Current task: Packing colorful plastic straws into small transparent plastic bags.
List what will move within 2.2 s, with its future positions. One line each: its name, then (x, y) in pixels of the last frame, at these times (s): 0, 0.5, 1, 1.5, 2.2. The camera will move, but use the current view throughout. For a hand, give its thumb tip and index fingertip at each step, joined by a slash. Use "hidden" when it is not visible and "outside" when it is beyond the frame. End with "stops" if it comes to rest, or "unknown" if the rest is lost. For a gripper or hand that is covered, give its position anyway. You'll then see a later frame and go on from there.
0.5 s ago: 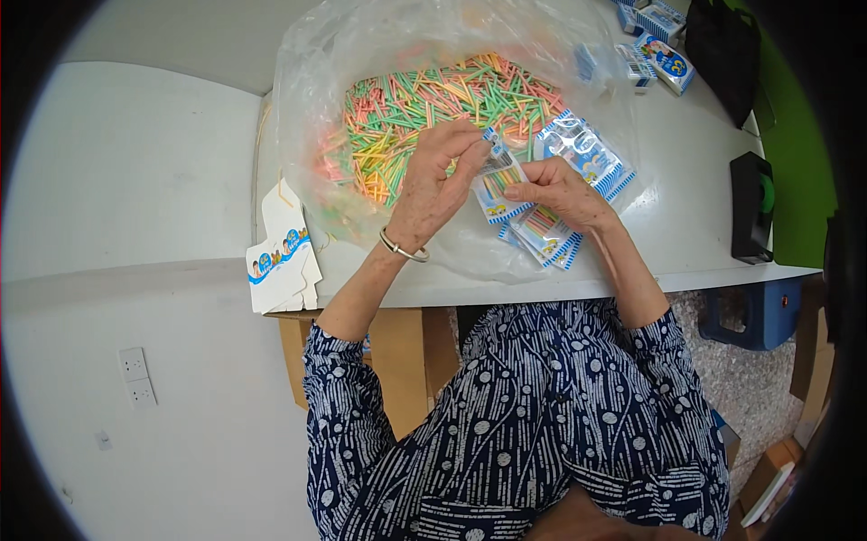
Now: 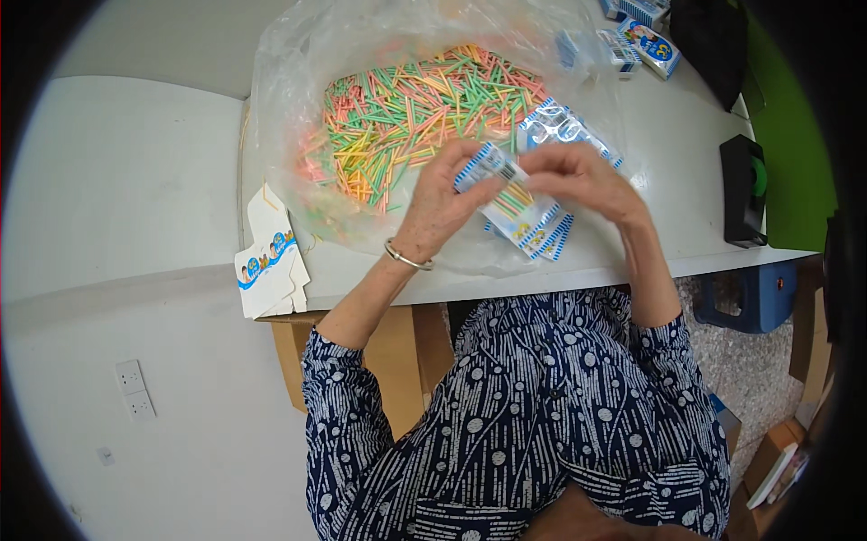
small blue-striped clear bag filled with straws: (505, 195) (532, 213) hidden hidden (529, 234)
empty small blue-striped clear bag: (565, 135) (560, 147) (529, 219) (520, 210) (508, 202)
left hand: (501, 185)/(487, 155) (519, 205)/(506, 158) (503, 149)/(496, 136) (486, 219)/(469, 196) (483, 198)/(481, 186)
right hand: (526, 186)/(515, 178) (571, 135)/(576, 122) (535, 142)/(531, 122) (536, 212)/(531, 183) (513, 192)/(516, 181)

